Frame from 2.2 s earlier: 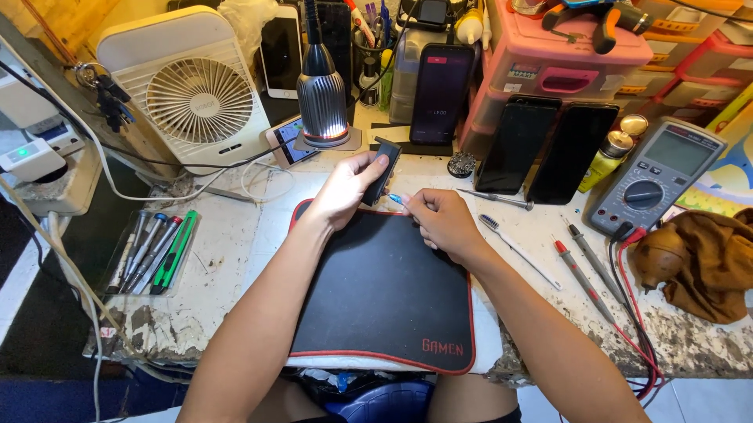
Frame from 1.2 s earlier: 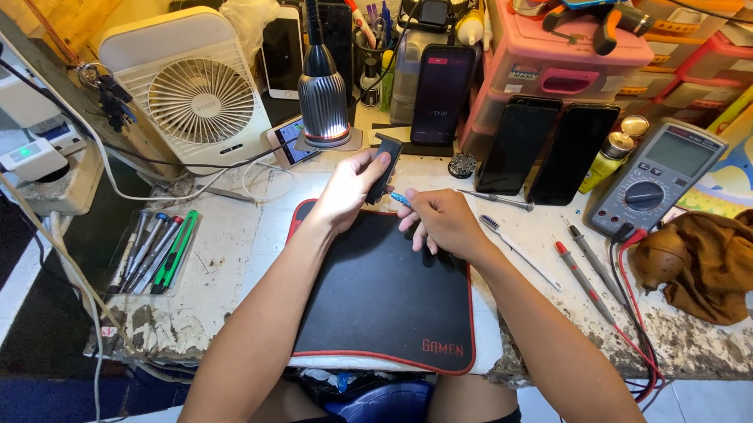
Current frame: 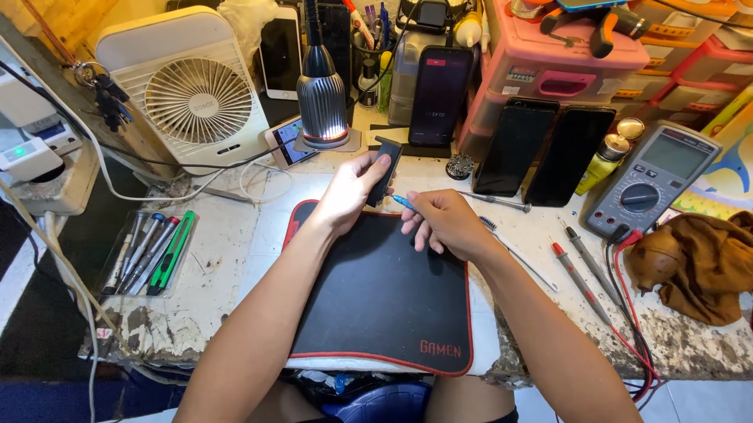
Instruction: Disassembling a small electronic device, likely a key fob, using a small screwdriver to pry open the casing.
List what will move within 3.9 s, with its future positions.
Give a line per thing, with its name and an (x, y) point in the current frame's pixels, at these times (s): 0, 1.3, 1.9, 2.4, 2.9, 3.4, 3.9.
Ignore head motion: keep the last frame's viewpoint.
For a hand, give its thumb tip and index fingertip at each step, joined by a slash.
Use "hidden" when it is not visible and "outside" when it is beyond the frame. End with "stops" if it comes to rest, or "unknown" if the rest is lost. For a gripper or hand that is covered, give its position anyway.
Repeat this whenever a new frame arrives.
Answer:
small blue screwdriver: (405, 203) (404, 206) (406, 206) (401, 203) (402, 202) (403, 230) (404, 231)
black casing half with metal strip: (380, 174) (380, 175) (380, 175) (380, 176) (375, 173) (372, 175) (396, 184)
black casing cover half: (387, 177) (387, 179) (387, 179) (387, 179) (382, 176) (378, 178) (404, 188)
left hand: (391, 153)/(397, 164) (387, 155)/(395, 167) (388, 153)/(395, 167) (387, 155)/(393, 166) (382, 152)/(389, 164) (386, 162)/(385, 159) (408, 186)/(406, 168)
right hand: (408, 193)/(402, 217) (407, 196)/(403, 223) (406, 191)/(399, 213) (399, 211)/(404, 193) (407, 210)/(404, 201) (400, 237)/(401, 228) (391, 198)/(398, 179)

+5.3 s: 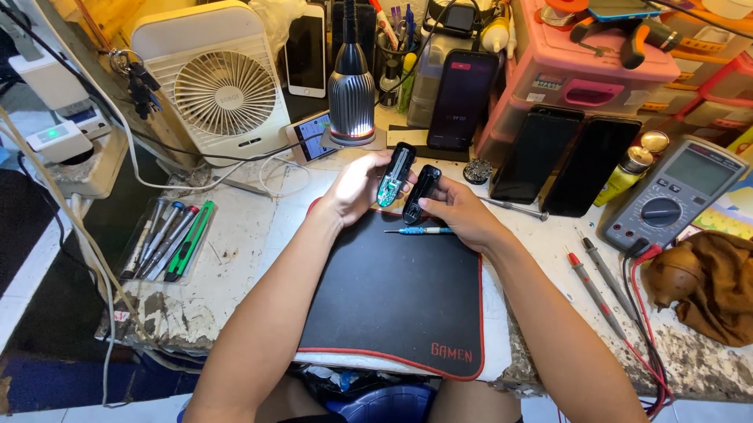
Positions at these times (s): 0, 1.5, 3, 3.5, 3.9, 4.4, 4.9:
black casing half with metal strip: (397, 173) (407, 195) (407, 161) (408, 162) (416, 162) (435, 179) (441, 193)
black casing cover half: (421, 194) (413, 212) (418, 197) (417, 194) (411, 196) (416, 206) (416, 206)
small green circuit board: (389, 190) (386, 198) (393, 165) (394, 167) (400, 167) (414, 180) (424, 194)
left hand: (389, 157)/(410, 158) (408, 172)/(417, 182) (386, 166)/(398, 145) (387, 168)/(400, 146) (393, 168)/(405, 145) (409, 177)/(423, 161) (421, 186)/(433, 171)
right hand: (419, 204)/(414, 180) (421, 204)/(424, 174) (431, 207)/(422, 203) (413, 220)/(418, 205) (423, 218)/(424, 206) (447, 186)/(467, 148) (433, 183)/(441, 174)

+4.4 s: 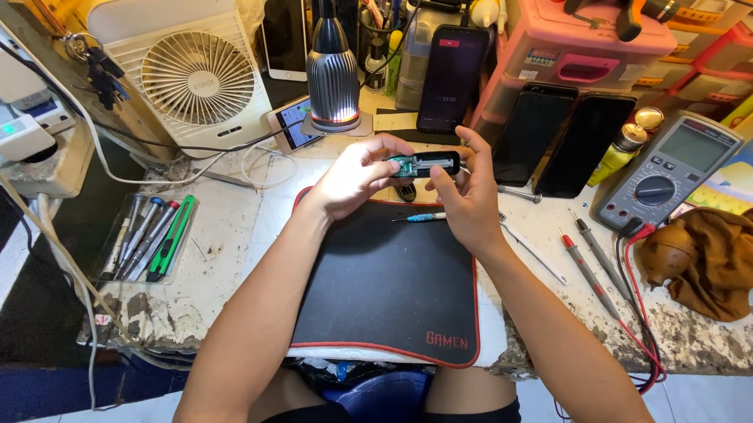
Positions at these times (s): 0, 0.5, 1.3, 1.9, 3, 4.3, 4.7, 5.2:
black casing half with metal strip: (426, 165) (432, 180) (433, 181) (435, 179) (429, 171) stops
small green circuit board: (404, 167) (414, 181) (417, 183) (419, 181) stops
left hand: (399, 163)/(412, 146) (411, 173)/(424, 156) (416, 178)/(421, 161) (417, 176)/(424, 160) (413, 178)/(427, 160) (409, 175)/(423, 158) stops
right hand: (438, 172)/(458, 131) (423, 169)/(432, 160) (423, 174)/(430, 166) (426, 172)/(429, 167) (428, 178)/(436, 159) (417, 190)/(433, 154) (422, 189)/(431, 156) (425, 188)/(432, 150)

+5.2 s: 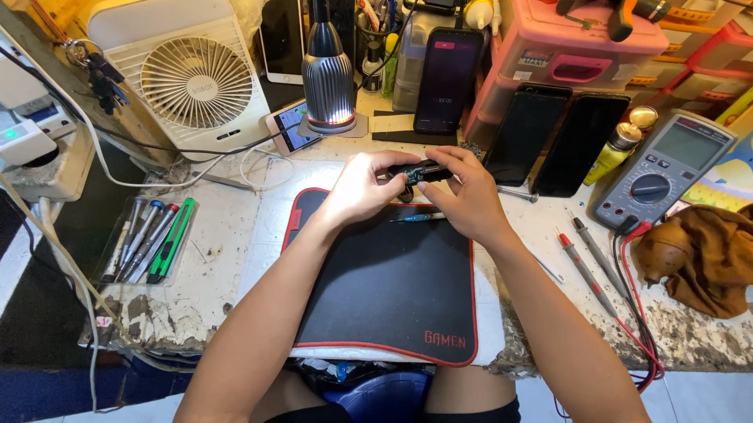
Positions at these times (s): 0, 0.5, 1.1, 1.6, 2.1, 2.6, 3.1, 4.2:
black casing half with metal strip: (424, 172) (428, 169) (431, 174) (431, 173) (428, 163) (437, 149) (440, 149) (441, 157)
small green circuit board: (414, 176) (408, 171) (411, 173) (410, 173) (407, 167) (414, 154) (418, 154) (420, 161)
left hand: (405, 177)/(418, 157) (398, 168)/(417, 150) (404, 171)/(417, 157) (405, 169)/(417, 155) (396, 164)/(411, 146) (405, 162)/(415, 136) (411, 165)/(416, 137) (410, 169)/(419, 139)
right hand: (421, 188)/(427, 151) (419, 186)/(427, 148) (422, 175)/(425, 160) (422, 173)/(423, 160) (423, 177)/(430, 146) (430, 170)/(436, 159) (431, 169)/(433, 161) (437, 167)/(436, 166)

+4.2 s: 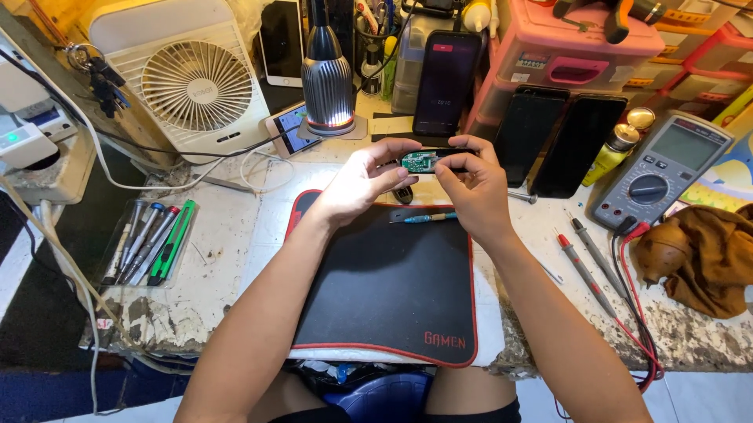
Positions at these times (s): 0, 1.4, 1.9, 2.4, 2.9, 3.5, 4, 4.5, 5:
black casing half with metal strip: (440, 159) (428, 183) (427, 184) (423, 185) (427, 184) (428, 184) (428, 182) (433, 178) (442, 172)
small green circuit board: (419, 162) (415, 176) (411, 179) (407, 181) (407, 177) (406, 176) (405, 175) (401, 172) (399, 171)
left hand: (409, 171)/(418, 141) (410, 168)/(410, 163) (410, 165)/(409, 165) (406, 167)/(407, 168) (404, 166)/(405, 169) (403, 167)/(403, 171) (402, 166)/(402, 170) (397, 163)/(399, 167) (388, 161)/(393, 165)
right hand: (436, 168)/(435, 167) (416, 185)/(421, 160) (412, 188)/(417, 166) (410, 193)/(410, 171) (414, 190)/(415, 168) (416, 189)/(415, 168) (417, 189)/(416, 166) (421, 185)/(422, 164) (429, 179)/(443, 153)

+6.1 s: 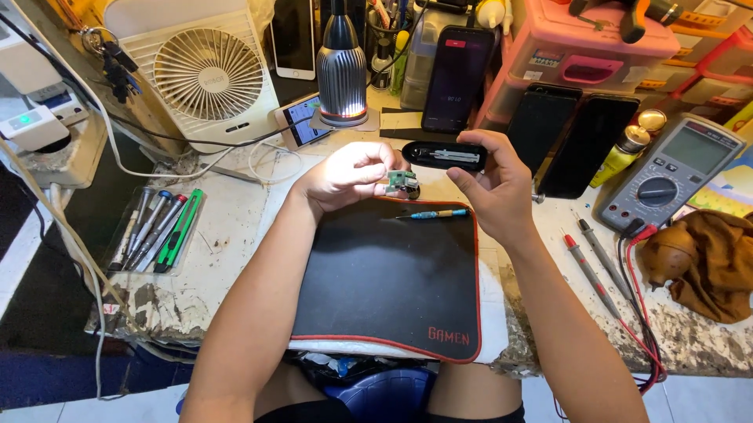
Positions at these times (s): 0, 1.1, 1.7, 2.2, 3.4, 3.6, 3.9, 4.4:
black casing half with metal strip: (445, 156) (446, 158) (451, 165) (451, 166) (445, 174) (445, 175) (454, 174) (454, 175)
small green circuit board: (401, 181) (397, 198) (399, 209) (400, 212) (405, 203) (407, 205) (413, 199) (424, 196)
left hand: (386, 169)/(395, 170) (388, 183)/(394, 187) (388, 192)/(397, 197) (389, 194)/(398, 198) (394, 186)/(402, 191) (394, 188)/(402, 193) (398, 182)/(410, 189) (413, 178)/(420, 186)
right hand: (452, 170)/(466, 136) (455, 173)/(467, 136) (461, 175)/(469, 134) (461, 176)/(467, 136) (451, 175)/(451, 161) (451, 172)/(452, 160) (460, 170)/(459, 157) (459, 159)/(454, 154)

